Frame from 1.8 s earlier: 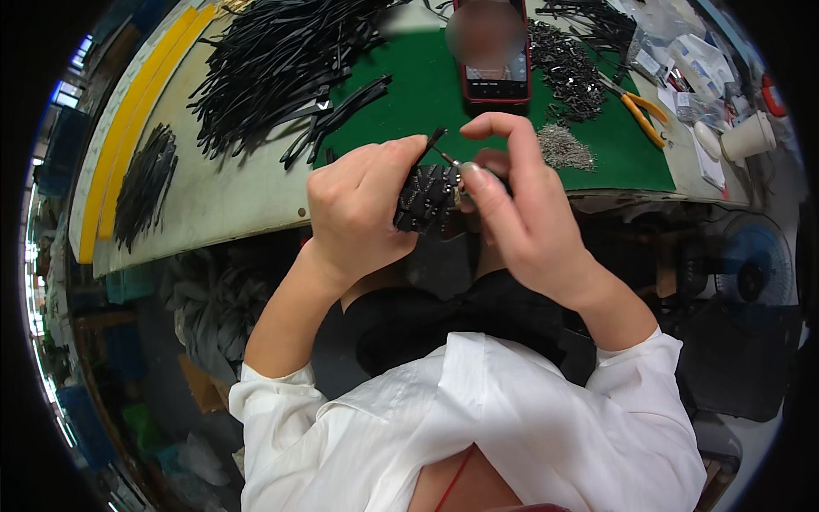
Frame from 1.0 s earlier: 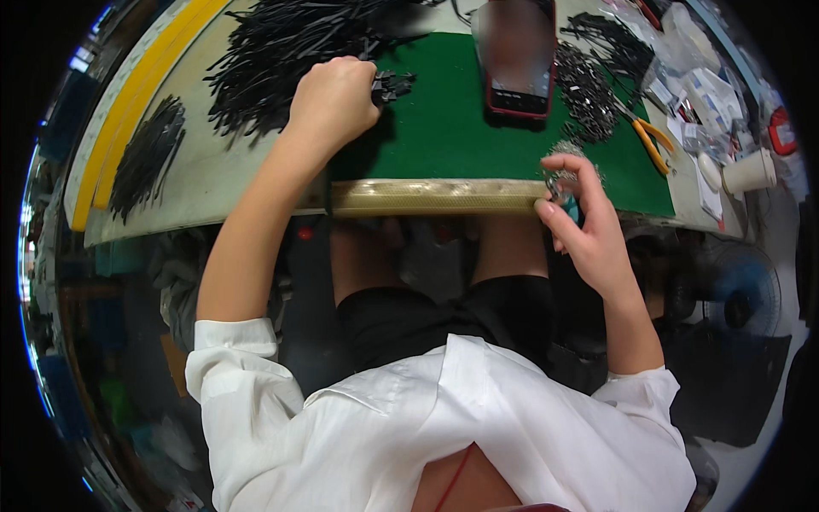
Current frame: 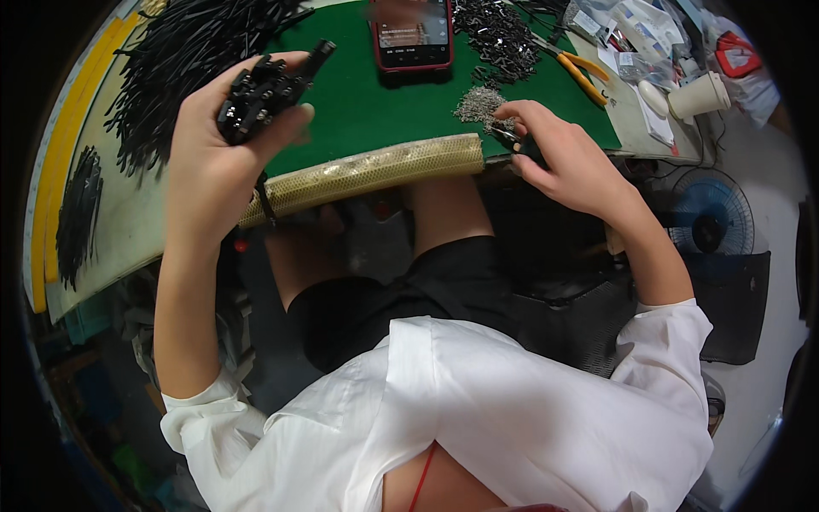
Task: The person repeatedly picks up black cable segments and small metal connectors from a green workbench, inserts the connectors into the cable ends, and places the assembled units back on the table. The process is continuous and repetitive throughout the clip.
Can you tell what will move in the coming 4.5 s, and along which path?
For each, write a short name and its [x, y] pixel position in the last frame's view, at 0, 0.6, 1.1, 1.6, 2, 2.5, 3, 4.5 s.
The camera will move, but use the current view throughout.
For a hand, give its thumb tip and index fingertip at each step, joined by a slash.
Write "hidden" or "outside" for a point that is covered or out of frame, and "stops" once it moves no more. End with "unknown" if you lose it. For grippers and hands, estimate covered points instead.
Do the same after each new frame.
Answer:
small green-handled screwdriver: [520, 142] [515, 144] [503, 136] [430, 167] [415, 174] [412, 163] [516, 139] [508, 144]
bundle of black eyeglass temple arms: [260, 100] [286, 105] [274, 115] [331, 174] [340, 180] [241, 118] [269, 80] [254, 103]
black eyeglass temple arm: [250, 104] [250, 104] [250, 104] [250, 104] [250, 104] [250, 104] [274, 75] [310, 88]
left hand: [312, 112]/[311, 71] [333, 117]/[331, 82] [324, 126]/[313, 94] [328, 176]/[343, 110] [339, 171]/[342, 110] [250, 122]/[242, 84] [260, 100]/[250, 92] [292, 124]/[286, 108]
right hand: [518, 152]/[499, 116] [514, 153]/[499, 128] [508, 148]/[487, 121] [418, 163]/[381, 117] [405, 145]/[381, 125] [392, 186]/[397, 100] [489, 141]/[501, 87] [509, 151]/[494, 128]

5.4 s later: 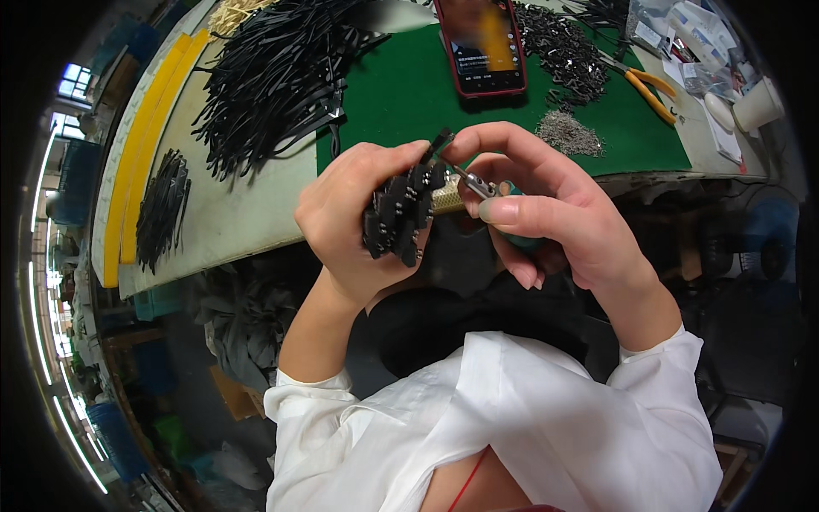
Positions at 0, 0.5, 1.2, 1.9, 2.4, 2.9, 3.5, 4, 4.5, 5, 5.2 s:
small green-handled screwdriver: [499, 205] [489, 218] [509, 208] [517, 183] [566, 197] [606, 154] [594, 170] [587, 164] [574, 162] [506, 184] [500, 184]
bundle of black eyeglass temple arms: [399, 214] [418, 227] [174, 208] [161, 206] stops
black eyeglass temple arm: [301, 132] [301, 132] [301, 132] [301, 132] [326, 118] [359, 116] [362, 139] [388, 138] [424, 135] [441, 151] [437, 152]
left hand: [426, 187]/[418, 143] [420, 188]/[423, 151] [213, 182]/[189, 191] [182, 154]/[158, 155] [309, 126]/[308, 123] [346, 101]/[347, 92] [349, 151]/[349, 134] [381, 161]/[389, 132] [432, 155]/[432, 127] [444, 163]/[443, 144] [440, 161]/[437, 144]
right hand: [495, 206]/[453, 155] [482, 196]/[469, 171] [491, 225]/[480, 171] [506, 205]/[494, 150] [551, 215]/[539, 159] [601, 170]/[596, 135] [594, 179]/[580, 154] [585, 173]/[572, 150] [572, 168]/[547, 137] [489, 186]/[466, 148] [486, 184]/[463, 147]

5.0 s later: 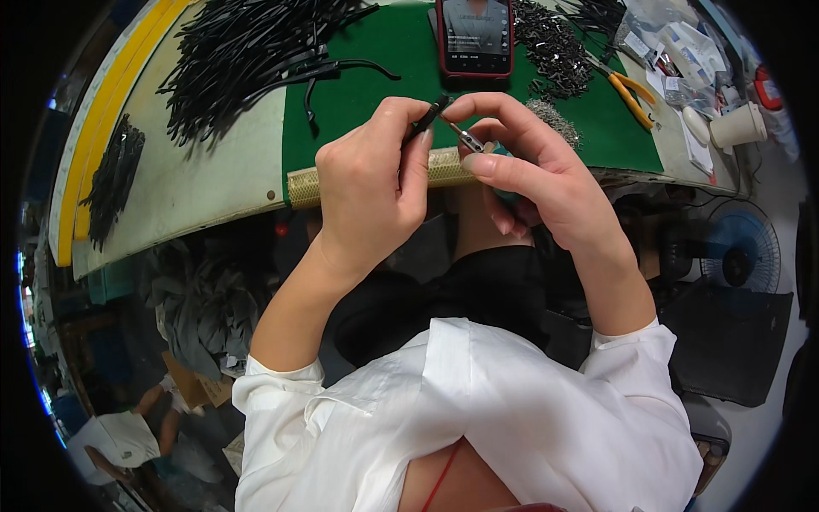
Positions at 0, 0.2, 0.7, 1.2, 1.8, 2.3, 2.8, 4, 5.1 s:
small green-handled screwdriver: [489, 160] [484, 159] [469, 166] [525, 163] [549, 156] [559, 155] [559, 157] [542, 141] [467, 160]
black eyeglass temple arm: [424, 120] [420, 121] [430, 120] [286, 71] [300, 76] [370, 153] [371, 151] [375, 150] [420, 167]
black eyeglass temple arm: [297, 77] [297, 77] [297, 77] [301, 75] [344, 68] [406, 143] [402, 139] [405, 130] [420, 122]
left hand: [422, 135]/[425, 115] [418, 132]/[419, 114] [416, 141]/[420, 128] [295, 77]/[289, 64] [324, 86]/[336, 64] [391, 165]/[400, 152] [390, 165]/[406, 140] [398, 154]/[402, 136] [401, 165]/[411, 131]
right hand: [473, 159]/[449, 121] [470, 157]/[446, 120] [455, 152]/[463, 121] [494, 172]/[513, 110] [547, 164]/[530, 127] [559, 165]/[549, 131] [555, 165]/[546, 136] [546, 155]/[527, 125] [448, 162]/[460, 117]

